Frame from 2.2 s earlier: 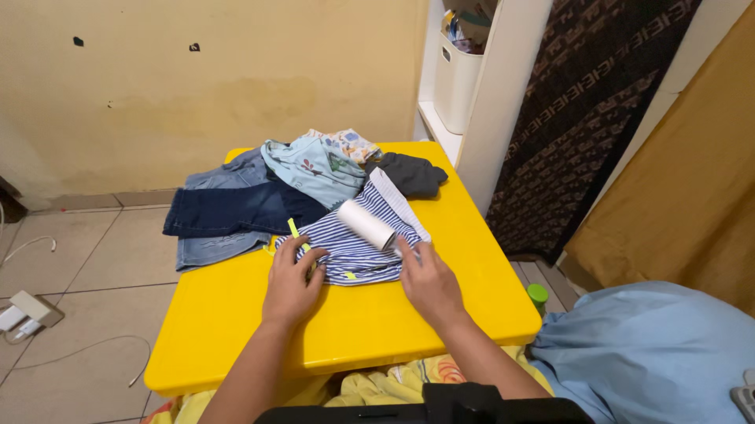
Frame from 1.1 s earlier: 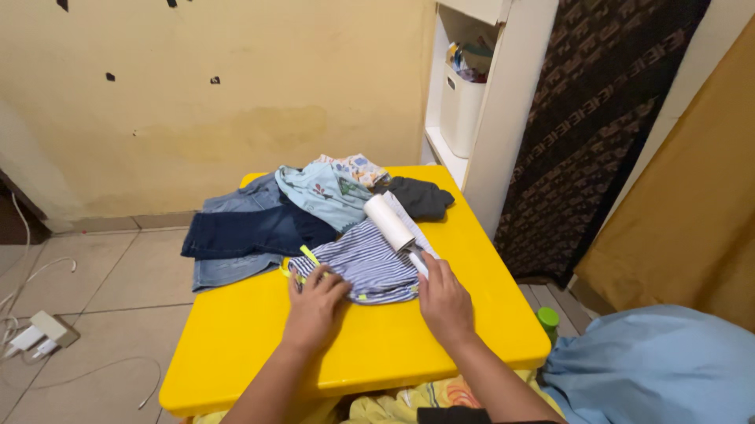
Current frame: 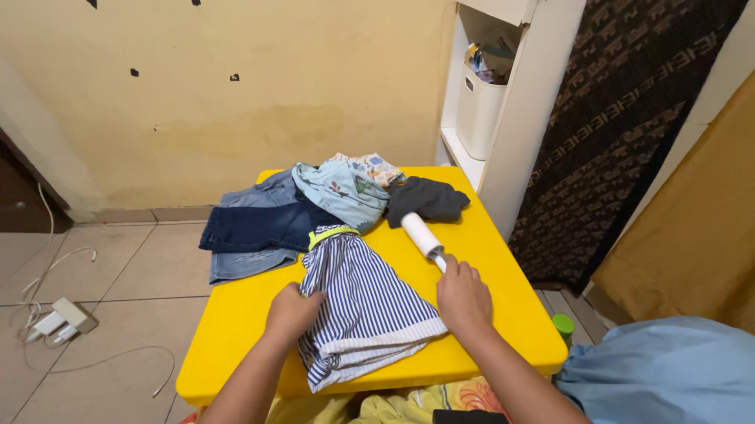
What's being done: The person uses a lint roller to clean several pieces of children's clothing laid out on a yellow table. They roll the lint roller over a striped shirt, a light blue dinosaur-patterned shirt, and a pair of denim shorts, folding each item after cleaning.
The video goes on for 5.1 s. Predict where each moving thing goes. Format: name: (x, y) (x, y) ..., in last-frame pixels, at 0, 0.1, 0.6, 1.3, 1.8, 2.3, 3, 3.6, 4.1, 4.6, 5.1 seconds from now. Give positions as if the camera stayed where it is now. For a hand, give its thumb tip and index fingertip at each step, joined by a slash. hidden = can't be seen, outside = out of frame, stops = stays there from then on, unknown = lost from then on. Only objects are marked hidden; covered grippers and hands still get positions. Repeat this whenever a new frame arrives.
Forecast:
white lint roller: (427, 241) (431, 245) (420, 257) (412, 256) (444, 192) (421, 236) (433, 246) (466, 171) (464, 183) (444, 200) (371, 225)
blue and white striped garment: (359, 309) (358, 305) (356, 316) (345, 298) (370, 241) (378, 264) (391, 285) (411, 185) stops
left hand: (323, 293)/(301, 291) (322, 282)/(302, 275) (324, 263)/(331, 265) (305, 243)/(311, 246) (336, 223)/(333, 200) (362, 274)/(350, 266) (374, 278)/(347, 271) (379, 170)/(373, 166) (377, 188)/(367, 177) (363, 215)/(365, 205) (288, 242)/(289, 235)
right hand: (443, 277)/(450, 260) (446, 277)/(452, 256) (383, 287)/(393, 287) (426, 279)/(433, 270) (415, 236)/(423, 230) (408, 277)/(425, 280) (416, 286)/(431, 289) (444, 196)/(448, 204) (443, 202)/(446, 211) (425, 225)/(432, 237) (368, 259)/(378, 261)

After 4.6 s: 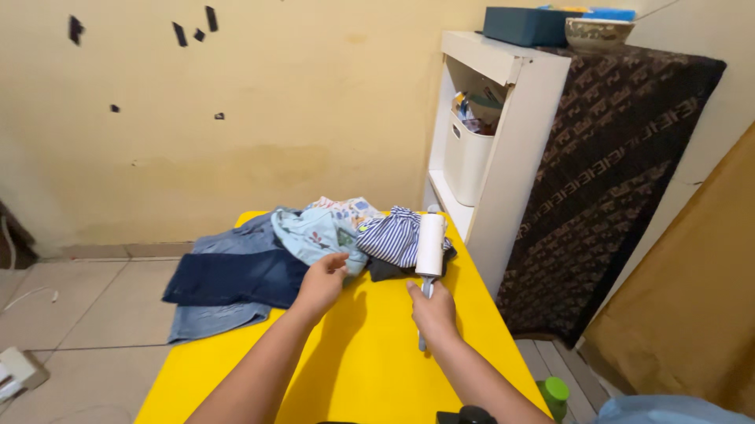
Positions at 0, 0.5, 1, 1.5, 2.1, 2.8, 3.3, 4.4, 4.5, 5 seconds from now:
white lint roller: (429, 256) (351, 284) (346, 281) (354, 276) (359, 274) (373, 287) (413, 293) (443, 277) (458, 272) (449, 257)
light blue dinosaur shirt: (314, 234) (314, 234) (314, 234) (313, 233) (310, 236) (314, 343) (335, 373) (340, 371) (340, 373) (327, 370)
left hand: (344, 268)/(347, 256) (259, 303)/(261, 294) (291, 297)/(296, 288) (322, 269)/(323, 268) (324, 265)/(327, 270) (273, 288)/(302, 284) (324, 311)/(311, 295) (335, 332)/(343, 308) (320, 319)/(330, 305) (282, 261)/(315, 268)
right hand: (409, 283)/(417, 296) (346, 325)/(357, 325) (340, 317)/(349, 317) (348, 306)/(355, 308) (353, 304)/(360, 309) (360, 343)/(366, 328) (394, 327)/(389, 337) (410, 314)/(409, 317) (425, 309)/(421, 301) (408, 301)/(414, 289)

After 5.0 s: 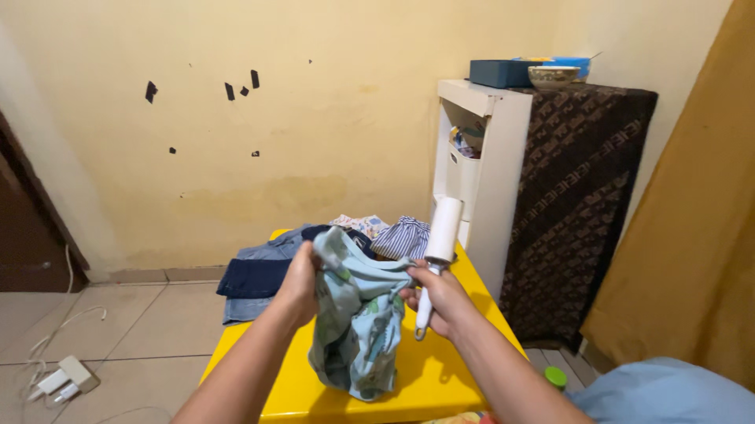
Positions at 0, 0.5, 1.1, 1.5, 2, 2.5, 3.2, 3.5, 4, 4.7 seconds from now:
white lint roller: (441, 241) (429, 227) (438, 205) (434, 210) (470, 194) (431, 201) (403, 318) (401, 326) (401, 319) (413, 315)
light blue dinosaur shirt: (357, 316) (362, 318) (360, 317) (361, 324) (370, 307) (356, 206) (342, 295) (345, 289) (343, 292) (336, 285)
left hand: (325, 241)/(346, 248) (303, 262)/(302, 249) (315, 230)/(313, 226) (328, 274)/(337, 259) (287, 242)/(309, 218) (284, 234)/(312, 191) (373, 369)/(376, 347) (360, 339)/(360, 330) (339, 341)/(342, 332) (292, 316)/(294, 314)
right hand: (412, 272)/(417, 265) (403, 272)/(406, 274) (406, 252)/(412, 245) (397, 253)/(398, 250) (432, 234)/(435, 237) (427, 239)/(427, 208) (420, 336)/(425, 327) (420, 341)/(422, 327) (421, 337)/(419, 314) (437, 332)/(434, 319)

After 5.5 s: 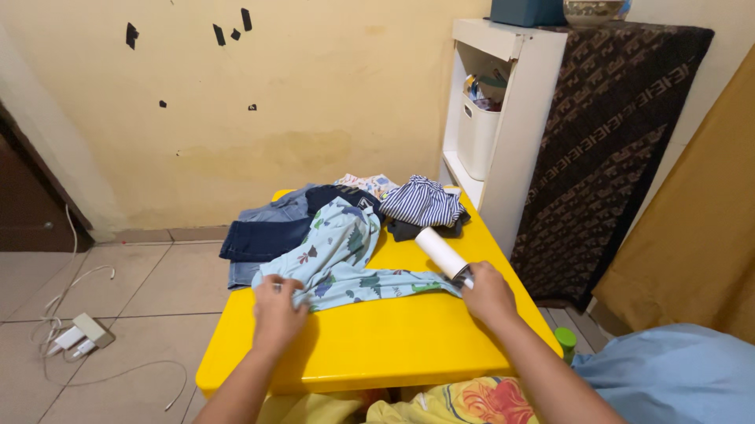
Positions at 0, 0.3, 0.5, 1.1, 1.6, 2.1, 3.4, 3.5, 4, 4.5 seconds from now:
white lint roller: (447, 260) (442, 268) (448, 260) (450, 273) (413, 303) (424, 295) (383, 267) (375, 267) (353, 278) (343, 277)
light blue dinosaur shirt: (334, 257) (332, 258) (331, 258) (332, 264) (331, 261) (331, 261) (337, 270) (326, 274) (320, 278) (327, 265)
left hand: (303, 305)/(300, 289) (318, 311)/(322, 306) (319, 311)/(315, 309) (360, 320)/(360, 298) (370, 321)/(369, 295) (365, 317)/(361, 292) (344, 278)/(329, 290) (341, 302)/(316, 307) (314, 313)/(316, 303) (310, 299)/(318, 285)
right hand: (467, 287)/(468, 274) (459, 293)/(461, 281) (467, 290)/(469, 284) (470, 301)/(471, 294) (433, 328)/(440, 312) (445, 314)/(451, 308) (400, 297)/(405, 287) (397, 297)/(398, 286) (376, 302)/(369, 282) (372, 296)/(359, 273)

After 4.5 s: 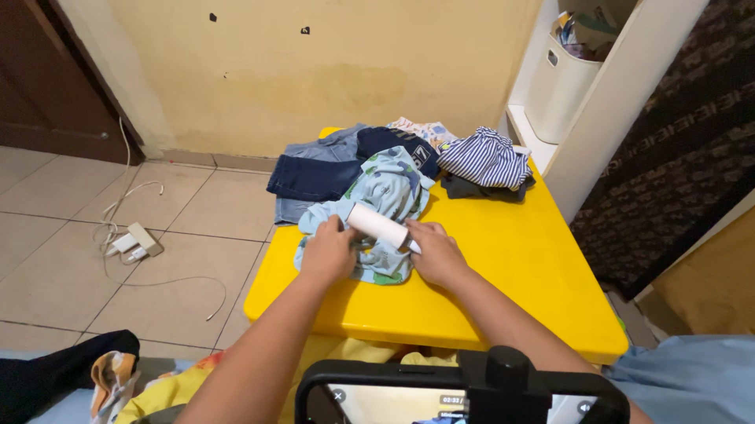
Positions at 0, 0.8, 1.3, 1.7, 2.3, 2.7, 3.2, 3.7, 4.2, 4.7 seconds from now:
white lint roller: (386, 231) (392, 243) (385, 244) (426, 196) (504, 168) (517, 158) (537, 127) (486, 227) (473, 257) (463, 236)
light blue dinosaur shirt: (370, 216) (364, 224) (365, 235) (370, 240) (415, 235) (412, 247) (420, 227) (406, 236) (408, 247) (409, 248)
left hand: (349, 248)/(359, 235) (342, 258)/(345, 248) (359, 279)/(354, 275) (403, 238)/(395, 226) (342, 187)/(347, 178) (342, 172)/(346, 179) (340, 159)/(358, 150) (352, 283)/(358, 262) (383, 281)/(367, 290) (395, 266)/(388, 234)
right hand: (415, 254)/(403, 228) (421, 260)/(411, 235) (412, 263)/(406, 251) (412, 254)/(408, 224) (491, 207)/(500, 203) (538, 217)/(545, 198) (523, 189)/(534, 164) (502, 272)/(502, 259) (499, 285)/(498, 279) (487, 261)/(489, 253)

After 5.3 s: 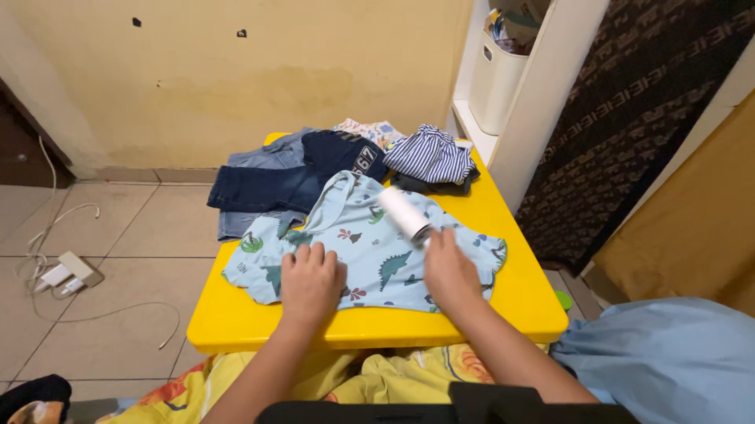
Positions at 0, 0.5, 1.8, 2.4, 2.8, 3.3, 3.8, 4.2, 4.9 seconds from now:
white lint roller: (409, 220) (421, 237) (386, 250) (399, 225) (385, 225) (368, 223) (368, 251) (395, 231) (452, 212)
light blue dinosaur shirt: (363, 247) (364, 252) (374, 282) (365, 285) (360, 285) (359, 285) (355, 284) (357, 279) (369, 279)
left hand: (342, 267)/(328, 266) (314, 296)/(314, 296) (323, 248)/(310, 233) (307, 246)/(300, 247) (298, 246)/(293, 248) (298, 247)/(294, 249) (292, 244)/(286, 246) (314, 248)/(302, 225) (349, 277)/(345, 269)
right hand: (432, 253)/(434, 239) (449, 268)/(451, 267) (414, 267)/(416, 244) (411, 251)/(415, 234) (404, 256)/(400, 236) (402, 261)/(396, 242) (411, 274)/(402, 253) (423, 270)/(421, 247) (469, 250)/(469, 226)

